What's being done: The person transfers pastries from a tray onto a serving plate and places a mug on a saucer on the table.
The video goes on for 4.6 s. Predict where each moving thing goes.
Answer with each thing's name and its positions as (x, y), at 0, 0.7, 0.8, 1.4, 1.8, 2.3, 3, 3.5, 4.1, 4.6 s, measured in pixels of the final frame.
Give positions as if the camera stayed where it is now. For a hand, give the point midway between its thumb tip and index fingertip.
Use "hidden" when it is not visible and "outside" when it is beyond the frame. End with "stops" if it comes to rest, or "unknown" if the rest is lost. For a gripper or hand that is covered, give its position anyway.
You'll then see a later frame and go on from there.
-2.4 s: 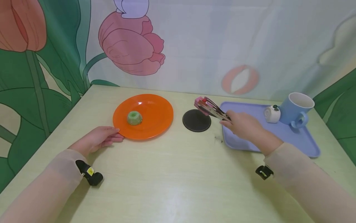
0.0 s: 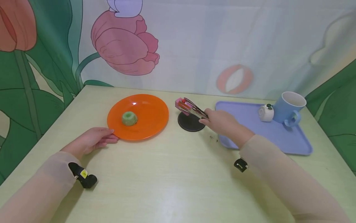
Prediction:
metal tongs: (195, 111) (190, 109) (190, 109) (186, 109) (185, 110) (184, 110) (181, 111) (179, 111) (176, 110) (174, 110)
pink cake slice with cherry: (181, 104) (177, 103) (176, 103) (172, 103) (171, 104) (170, 105) (169, 106) (166, 106) (164, 105) (162, 106)
right hand: (202, 120) (197, 118) (196, 118) (193, 118) (192, 118) (191, 119) (188, 118) (187, 119) (184, 118) (182, 118)

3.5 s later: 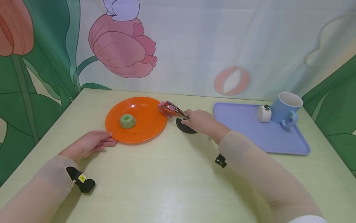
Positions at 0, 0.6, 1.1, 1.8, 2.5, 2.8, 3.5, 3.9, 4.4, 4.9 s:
metal tongs: (177, 113) (174, 112) (172, 112) (169, 112) (162, 113) (158, 113) (151, 112) stops
pink cake slice with cherry: (164, 108) (162, 107) (160, 108) (157, 108) (151, 109) (147, 110) (140, 109) stops
right hand: (185, 121) (182, 120) (181, 120) (177, 120) (171, 121) (168, 121) (161, 119) (160, 117) (158, 119) (161, 121)

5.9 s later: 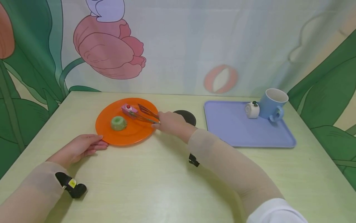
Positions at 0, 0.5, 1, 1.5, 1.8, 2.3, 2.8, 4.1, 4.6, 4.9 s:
metal tongs: (149, 115) (150, 117) (153, 118) (158, 118) (161, 118) (166, 117) (175, 117) (197, 115) (201, 115) (204, 115)
right hand: (158, 123) (160, 125) (162, 126) (167, 127) (170, 127) (176, 125) (182, 124) (202, 124) (205, 124) (208, 123)

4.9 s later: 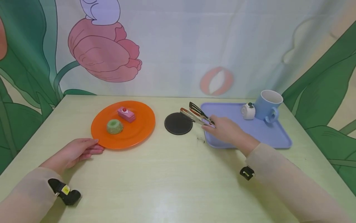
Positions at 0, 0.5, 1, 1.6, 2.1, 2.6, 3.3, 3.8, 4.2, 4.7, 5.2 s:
metal tongs: (200, 116) (206, 117) (211, 117) (216, 117) (220, 118) (223, 119) (228, 119) (232, 119) (236, 120) (238, 120) (243, 121)
right hand: (204, 124) (209, 125) (214, 123) (219, 125) (222, 122) (224, 124) (228, 125) (232, 123) (235, 126) (237, 127) (241, 128)

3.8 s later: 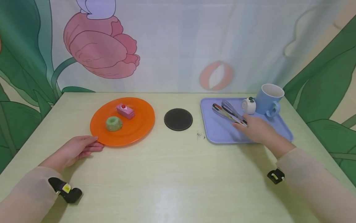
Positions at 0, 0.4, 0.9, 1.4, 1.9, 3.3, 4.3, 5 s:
metal tongs: (232, 115) (236, 115) (239, 116) (243, 116) (247, 118) (262, 119) (263, 121) (260, 119)
right hand: (232, 119) (235, 122) (238, 122) (242, 124) (246, 124) (259, 122) (262, 126) (259, 125)

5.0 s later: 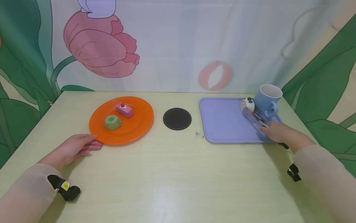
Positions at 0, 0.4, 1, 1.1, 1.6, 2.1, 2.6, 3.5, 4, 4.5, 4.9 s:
metal tongs: (259, 119) (257, 117) (254, 114) (254, 114) (253, 113) (254, 114) (257, 113) (255, 115) (252, 115) (245, 115) (243, 116)
white cake roll: (248, 106) (248, 106) (248, 106) (248, 106) (248, 104) (249, 105) (251, 105) (248, 106) (244, 106) (236, 107) (234, 108)
right hand: (258, 125) (255, 124) (254, 119) (254, 119) (253, 117) (253, 122) (257, 120) (254, 124) (251, 124) (245, 126) (243, 126)

